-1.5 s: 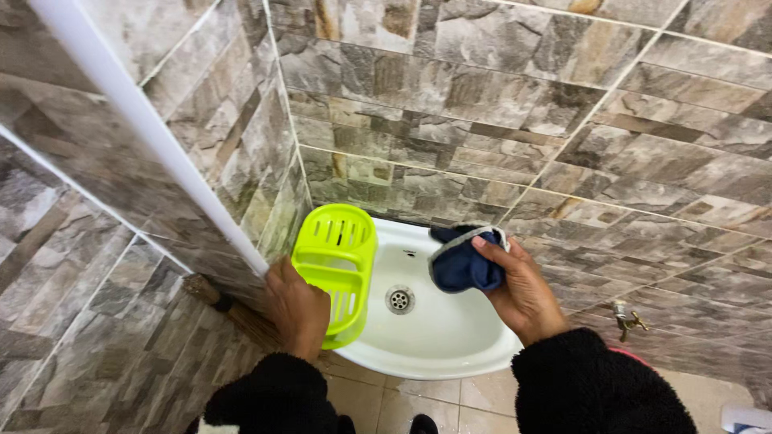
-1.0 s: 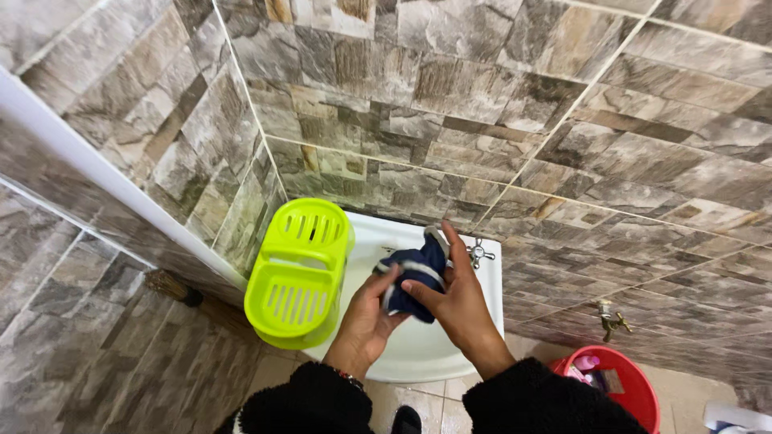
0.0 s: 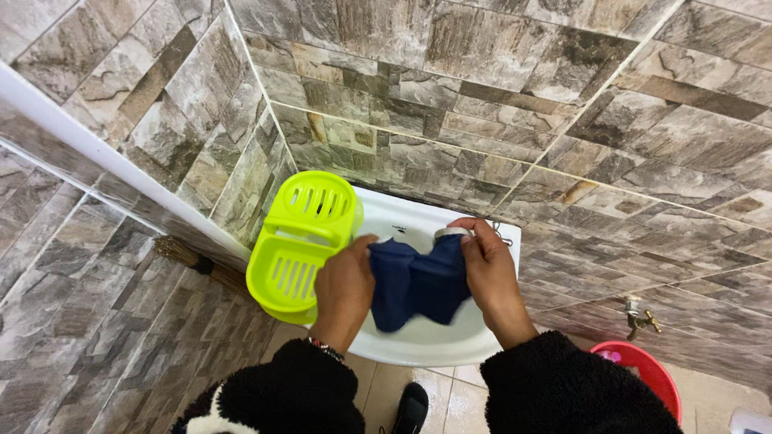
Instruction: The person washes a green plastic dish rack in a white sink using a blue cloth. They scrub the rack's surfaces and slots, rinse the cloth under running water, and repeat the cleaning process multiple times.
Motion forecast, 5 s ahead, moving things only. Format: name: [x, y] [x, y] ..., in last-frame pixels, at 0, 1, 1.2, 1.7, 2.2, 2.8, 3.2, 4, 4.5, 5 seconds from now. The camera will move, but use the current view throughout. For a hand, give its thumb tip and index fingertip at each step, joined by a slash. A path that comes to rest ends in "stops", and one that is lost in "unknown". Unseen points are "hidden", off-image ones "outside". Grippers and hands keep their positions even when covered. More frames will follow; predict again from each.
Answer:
blue cloth with pale trim: [417, 280] [417, 278] [422, 274] [413, 266] [414, 267] [417, 292] [423, 301] [420, 277] [418, 297] [415, 318]
left hand: [366, 252]/[372, 239] [411, 261]/[419, 263] [418, 260]/[426, 269] [427, 261]/[428, 267] [423, 257]/[428, 260] [415, 272]/[422, 278] [409, 267]/[417, 276] [420, 277]/[417, 252] [415, 253]/[419, 283] [411, 260]/[421, 281]
right hand: [462, 237]/[451, 227] [447, 283]/[440, 272] [487, 250]/[509, 235] [488, 259]/[495, 235] [456, 291]/[444, 278] [406, 283]/[407, 288] [431, 277]/[431, 295] [443, 264]/[428, 270] [416, 263]/[411, 275] [416, 258]/[414, 284]

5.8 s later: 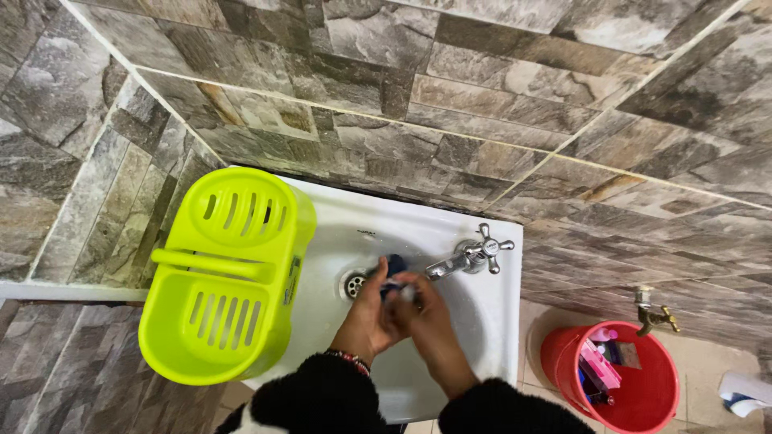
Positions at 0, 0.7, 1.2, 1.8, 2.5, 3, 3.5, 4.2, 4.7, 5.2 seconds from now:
blue cloth with pale trim: [394, 280] [398, 272] [397, 270] [399, 269] [397, 279] [381, 281] [363, 299] [376, 283] [341, 266] [349, 272]
left hand: [381, 266]/[400, 281] [394, 255]/[409, 260] [394, 256]/[408, 259] [399, 254]/[412, 258] [405, 273]/[410, 278] [390, 276]/[398, 295] [390, 326]/[382, 341] [389, 309]/[361, 308] [334, 317]/[316, 259] [241, 243]/[230, 174]
right hand: [391, 295]/[393, 277] [471, 254]/[469, 247] [470, 250]/[477, 242] [479, 260]/[466, 249] [460, 247]/[471, 245] [425, 266]/[394, 242] [355, 222]/[337, 222] [366, 175]/[367, 219] [339, 258]/[354, 219] [398, 202]/[387, 214]

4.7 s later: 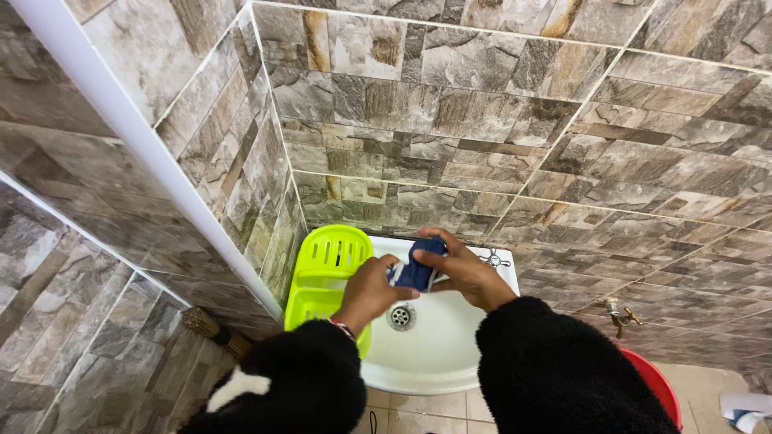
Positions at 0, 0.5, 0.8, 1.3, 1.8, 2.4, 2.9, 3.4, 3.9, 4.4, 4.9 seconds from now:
green plastic slotted rack: [327, 287] [327, 287] [340, 292] [388, 297] [422, 256] [435, 235] [406, 185] [416, 194] [450, 222] [513, 225] [522, 240]
blue cloth with pale trim: [417, 265] [423, 267] [443, 253] [416, 241] [484, 235] [507, 238] [505, 194] [488, 235] [489, 250] [544, 270] [547, 250]
left hand: [416, 295]/[399, 269] [353, 267]/[346, 229] [338, 280]/[347, 277] [375, 255]/[394, 256] [405, 213]/[415, 155] [452, 253]/[430, 225] [444, 235]/[421, 190] [433, 245]/[417, 188] [455, 253]/[449, 215] [545, 257]/[522, 224] [555, 269]/[536, 240]
right hand: [420, 255]/[422, 240] [446, 224]/[438, 236] [489, 203]/[459, 205] [446, 225]/[457, 209] [509, 235]/[500, 223] [524, 233]/[515, 218] [491, 238]/[471, 193] [496, 285]/[472, 241] [516, 311]/[492, 256] [566, 303]/[543, 284] [550, 290]/[547, 254]

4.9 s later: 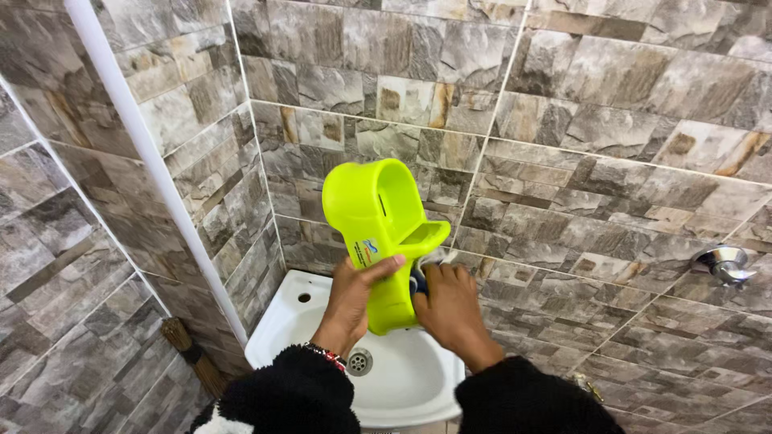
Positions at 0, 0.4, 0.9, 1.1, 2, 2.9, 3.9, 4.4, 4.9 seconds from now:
green plastic slotted rack: [381, 241] [342, 254] [339, 261] [331, 261] [325, 254] [333, 274] [357, 277] [329, 246] [368, 252]
blue cloth with pale trim: [425, 268] [425, 268] [378, 253] [369, 255] [372, 282] [386, 245] [407, 229] [392, 274] [436, 272]
left hand: [397, 259]/[395, 246] [338, 253]/[345, 243] [339, 260]/[351, 255] [337, 258]/[346, 253] [346, 268]/[340, 250] [355, 306]/[346, 243] [307, 249]/[333, 242] [281, 228]/[300, 220] [345, 254]/[317, 234]
right hand: [424, 296]/[427, 273] [452, 253]/[432, 242] [389, 278]/[377, 238] [374, 294]/[359, 255] [361, 262]/[359, 244] [392, 209]/[396, 214] [428, 232]/[395, 234] [393, 265]/[389, 258] [426, 269]/[440, 251]

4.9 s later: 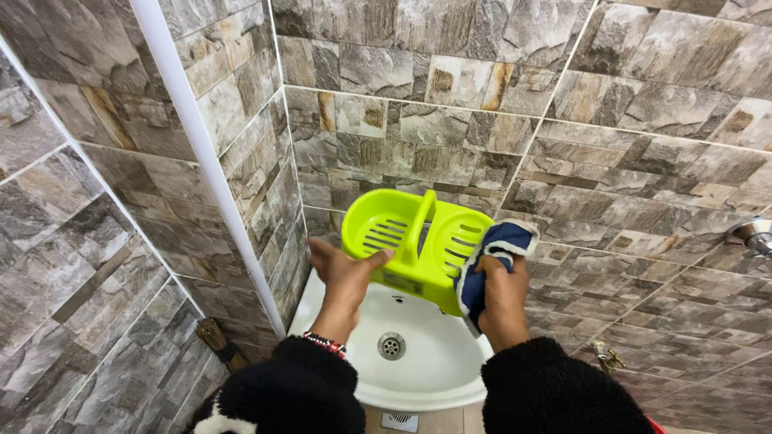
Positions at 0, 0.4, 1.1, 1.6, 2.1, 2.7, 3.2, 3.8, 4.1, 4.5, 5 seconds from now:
green plastic slotted rack: [416, 247] [412, 251] [398, 280] [410, 285] [421, 293] [422, 290] [438, 304] [414, 302] [423, 317] [400, 316] [376, 274]
blue cloth with pale trim: [491, 265] [497, 253] [467, 272] [406, 248] [438, 262] [437, 272] [425, 269] [452, 257] [416, 249] [447, 257] [455, 247]
left hand: [393, 251]/[357, 229] [386, 302]/[391, 268] [371, 285]/[379, 281] [371, 287]/[383, 285] [391, 290]/[398, 287] [389, 292]/[398, 281] [400, 297]/[409, 294] [378, 292]/[391, 296] [389, 296]/[395, 302] [383, 299]/[389, 295] [344, 273]/[354, 273]
right hand: [480, 263]/[493, 243] [489, 245]/[495, 230] [493, 236]/[487, 230] [428, 260]/[424, 235] [452, 236]/[466, 208] [437, 279]/[462, 249] [433, 269]/[443, 241] [472, 220]/[488, 209] [427, 258]/[401, 227] [459, 249]/[460, 245] [496, 240]/[492, 226]

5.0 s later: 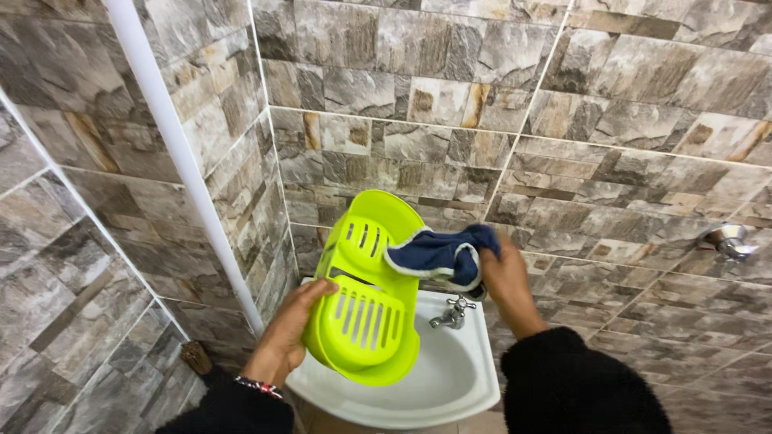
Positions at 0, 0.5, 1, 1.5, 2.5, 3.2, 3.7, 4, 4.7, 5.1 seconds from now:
green plastic slotted rack: [367, 286] [387, 303] [377, 280] [393, 283] [382, 260] [356, 233] [347, 228] [344, 225] [374, 265] [369, 249]
blue cloth with pale trim: [443, 256] [414, 231] [422, 250] [382, 271] [376, 313] [369, 284] [362, 279] [361, 274] [429, 262] [420, 278]
left hand: [334, 286]/[344, 286] [361, 298]/[372, 292] [336, 296]/[349, 281] [347, 273]/[367, 274] [324, 261]/[358, 263] [305, 234]/[333, 234] [300, 234]/[322, 233] [304, 233]/[323, 237] [330, 255]/[351, 259] [325, 250]/[339, 249]
right hand: [483, 247]/[478, 233] [403, 269]/[411, 231] [432, 258]/[436, 239] [387, 294]/[365, 274] [378, 278]/[377, 247] [400, 315]/[391, 295] [399, 314]/[377, 312] [388, 317]/[365, 309] [456, 240]/[449, 231] [420, 285]/[426, 259]

